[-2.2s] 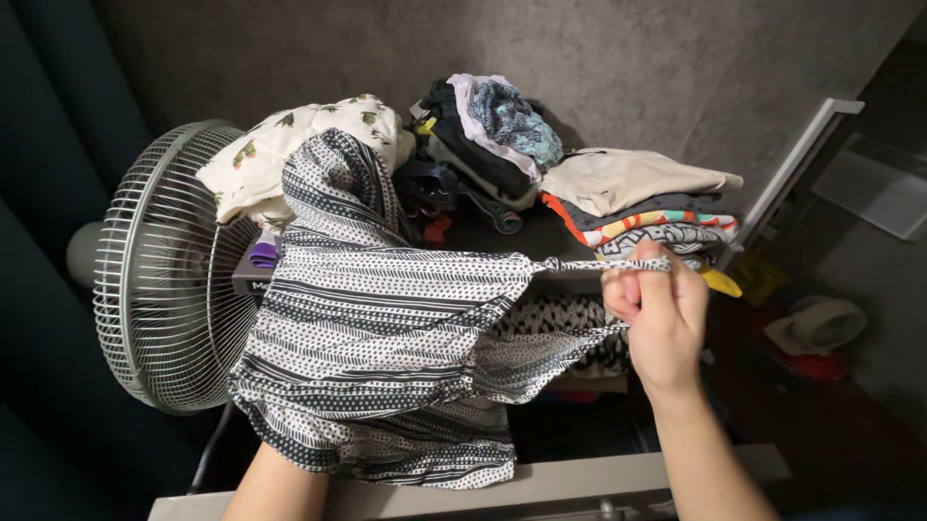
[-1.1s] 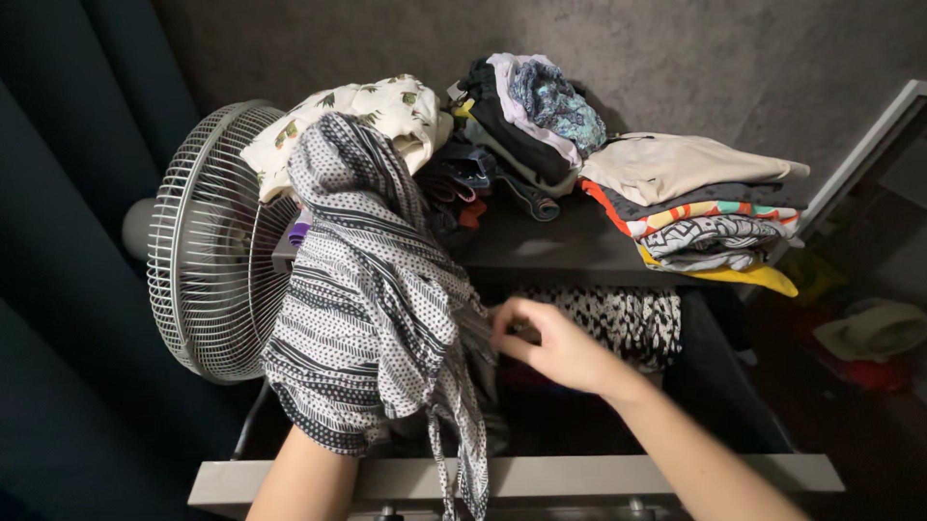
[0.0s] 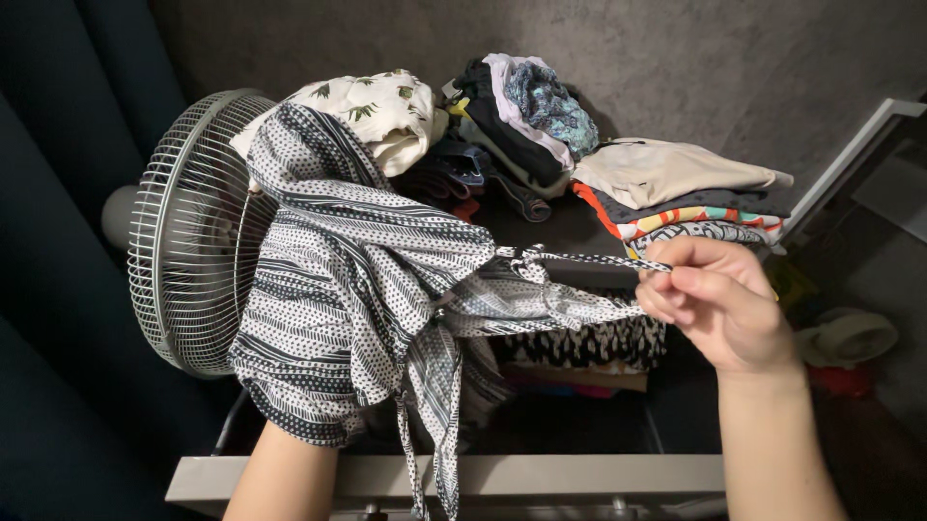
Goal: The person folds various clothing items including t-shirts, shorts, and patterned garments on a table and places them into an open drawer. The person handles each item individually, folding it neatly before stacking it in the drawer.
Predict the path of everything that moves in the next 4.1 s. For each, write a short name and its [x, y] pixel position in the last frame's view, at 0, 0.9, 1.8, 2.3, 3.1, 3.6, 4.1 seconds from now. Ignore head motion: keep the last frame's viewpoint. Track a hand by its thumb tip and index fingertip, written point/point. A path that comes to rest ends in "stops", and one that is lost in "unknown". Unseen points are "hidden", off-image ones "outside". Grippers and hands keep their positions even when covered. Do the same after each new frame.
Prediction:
black and white striped garment with straps: [355, 282] [360, 287] [248, 340] [601, 373] outside outside outside
right hand: [688, 278]/[662, 263] [712, 294]/[697, 311] [634, 377]/[630, 386] [631, 435]/[651, 343] outside outside/[875, 498] outside

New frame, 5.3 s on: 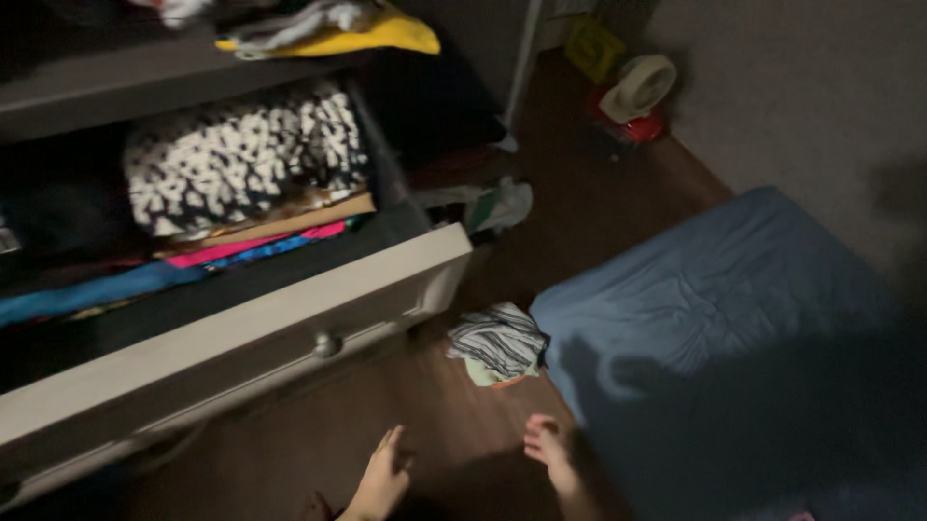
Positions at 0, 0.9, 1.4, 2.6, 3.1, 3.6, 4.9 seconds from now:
left hand: [408, 463]/[403, 425] [403, 445]/[411, 411] [382, 520]/[389, 478] [420, 433]/[421, 410] [498, 439]/[506, 412] [475, 336]/[497, 302] [99, 370]/[90, 338]
right hand: [528, 417]/[528, 410] [492, 357]/[490, 348] [443, 445]/[438, 407] [451, 375]/[448, 365] [544, 376]/[534, 370] [577, 286]/[563, 279] outside

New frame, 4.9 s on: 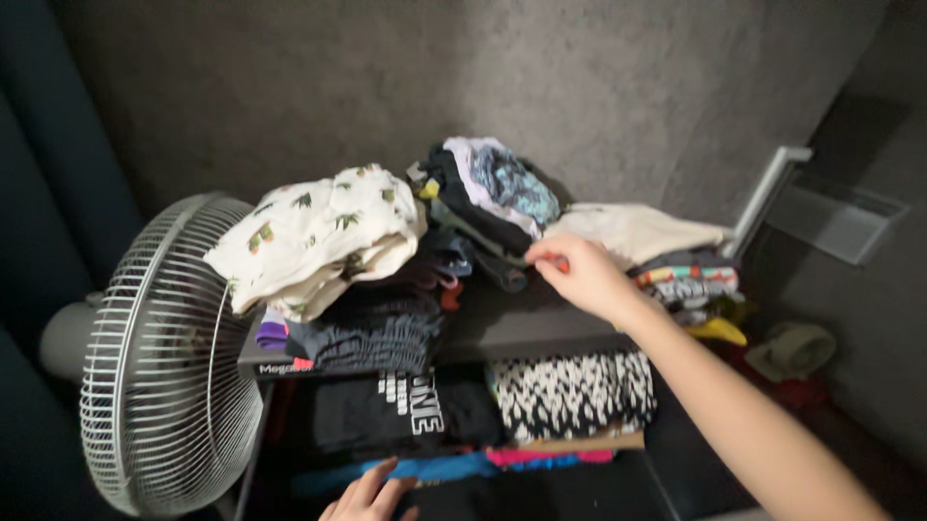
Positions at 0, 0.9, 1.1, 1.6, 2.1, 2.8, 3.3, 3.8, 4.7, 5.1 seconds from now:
blue patterned shorts: [511, 184] [413, 130] [431, 137] [397, 162] [205, 384] [230, 495] [255, 520] [226, 506] [171, 504] [171, 504]
lavender garment: [477, 188] [477, 188] [477, 188] [477, 188] [477, 188] [477, 188] [477, 188] [477, 188] [477, 188] [393, 129]
left hand: [410, 510]/[409, 476] [329, 401]/[344, 362] [321, 406]/[337, 368] [335, 337]/[370, 323] [219, 345]/[284, 317] [227, 458]/[249, 449] [211, 499]/[214, 481] [201, 458]/[208, 450] [215, 443]/[238, 423] [325, 396]/[338, 380]
right hand: [541, 264]/[533, 257] [436, 149]/[420, 128] [446, 127]/[432, 125] [430, 128]/[426, 139] [282, 437]/[267, 394] [284, 449]/[279, 421] [301, 497]/[299, 493] [289, 507]/[271, 490] [306, 369]/[314, 372] [387, 176]/[386, 137]

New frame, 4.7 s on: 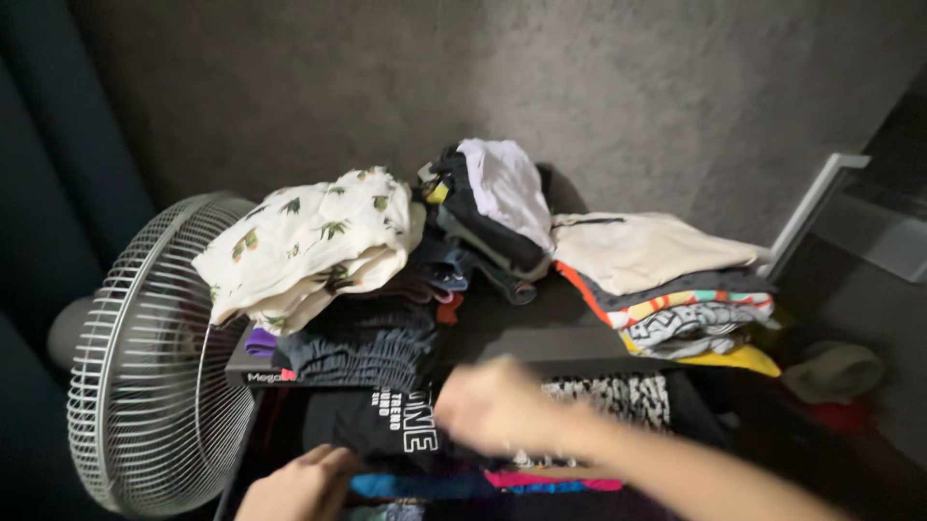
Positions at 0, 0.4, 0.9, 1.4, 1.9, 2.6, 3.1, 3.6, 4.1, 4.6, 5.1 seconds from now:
lavender garment: [508, 188] [502, 173] [522, 164] [576, 203] [526, 410] [490, 466] [516, 444] [480, 505] [375, 504] outside outside
left hand: [343, 480]/[360, 460] [479, 445]/[490, 430] [481, 437]/[490, 418] [516, 364]/[535, 341] [492, 328]/[548, 306] [439, 400]/[522, 399] [452, 412]/[474, 387] [461, 468]/[463, 434] [341, 456]/[342, 449] outside/[298, 481] outside
right hand: [446, 414]/[450, 416] [501, 220]/[502, 183] [527, 147]/[524, 152] [595, 121]/[571, 130] outside/[470, 464] [572, 382]/[540, 372] [562, 369]/[543, 355] [473, 421]/[455, 418] [445, 487]/[421, 481] [422, 509]/[412, 516] [440, 504]/[443, 490]

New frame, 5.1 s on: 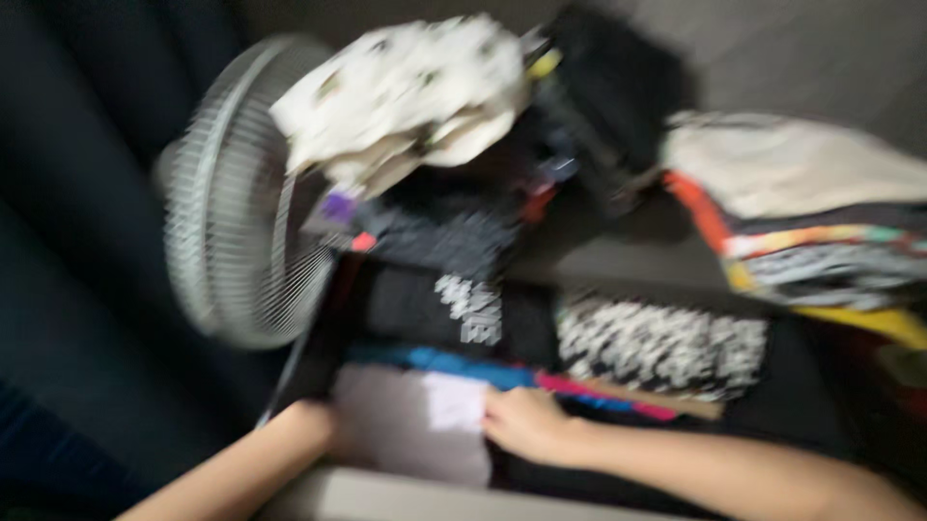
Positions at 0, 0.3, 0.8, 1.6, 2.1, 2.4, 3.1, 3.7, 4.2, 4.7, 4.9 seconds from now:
lavender garment: [413, 423] [364, 426] stops
black shorts: [616, 87] [616, 87] [616, 87] [616, 87] [621, 71] [622, 78] [722, 150] [696, 315] [738, 370] [563, 380] [453, 403]
left hand: [367, 445]/[366, 440] [382, 425]/[380, 422] [629, 341]/[640, 312] [630, 306]/[638, 271] [598, 305]/[605, 279] [612, 287]/[621, 265] [636, 210]/[715, 205] [672, 300]/[750, 280] [479, 452]/[485, 442] [435, 419]/[434, 258] [386, 423]/[409, 368]
right hand: [481, 419]/[485, 406] [499, 466]/[482, 463] [831, 211]/[804, 186] [606, 153]/[619, 97] [606, 118]/[617, 67] [636, 82]/[639, 49] [841, 137]/[784, 103] [841, 327]/[760, 312] [819, 285]/[782, 238] [608, 345]/[633, 270] [510, 405]/[527, 343]

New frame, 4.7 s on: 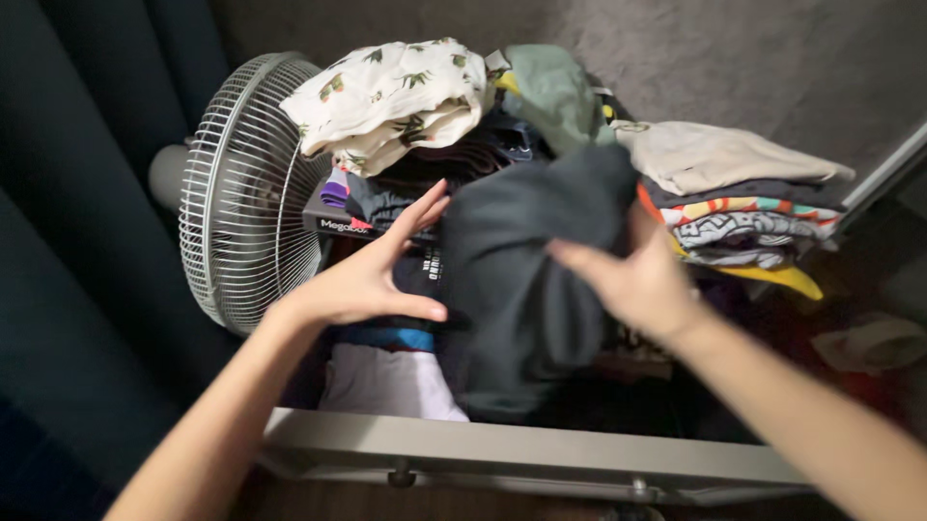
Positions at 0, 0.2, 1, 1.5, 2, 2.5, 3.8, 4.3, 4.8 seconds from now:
black shorts: [533, 282] [442, 317] [423, 353] [425, 336] [414, 326] [460, 342] stops
sage green garment: [553, 95] [553, 95] [553, 95] [553, 95] [553, 95] [553, 95] [546, 99] [621, 79] [650, 192]
left hand: [437, 319]/[432, 201] [395, 337]/[409, 303] [363, 376]/[366, 319] [365, 367]/[394, 326] [331, 410]/[342, 391] [337, 383]/[331, 385] [551, 269]/[560, 263] [577, 127]/[588, 121] [647, 141]/[695, 117]
right hand: [564, 254]/[580, 202] [493, 323]/[505, 274] [461, 379]/[450, 406] [468, 382]/[485, 355] [437, 428]/[394, 389] [392, 388]/[376, 361] [568, 100]/[562, 88] [662, 13]/[641, 13] [783, 221]/[746, 210]

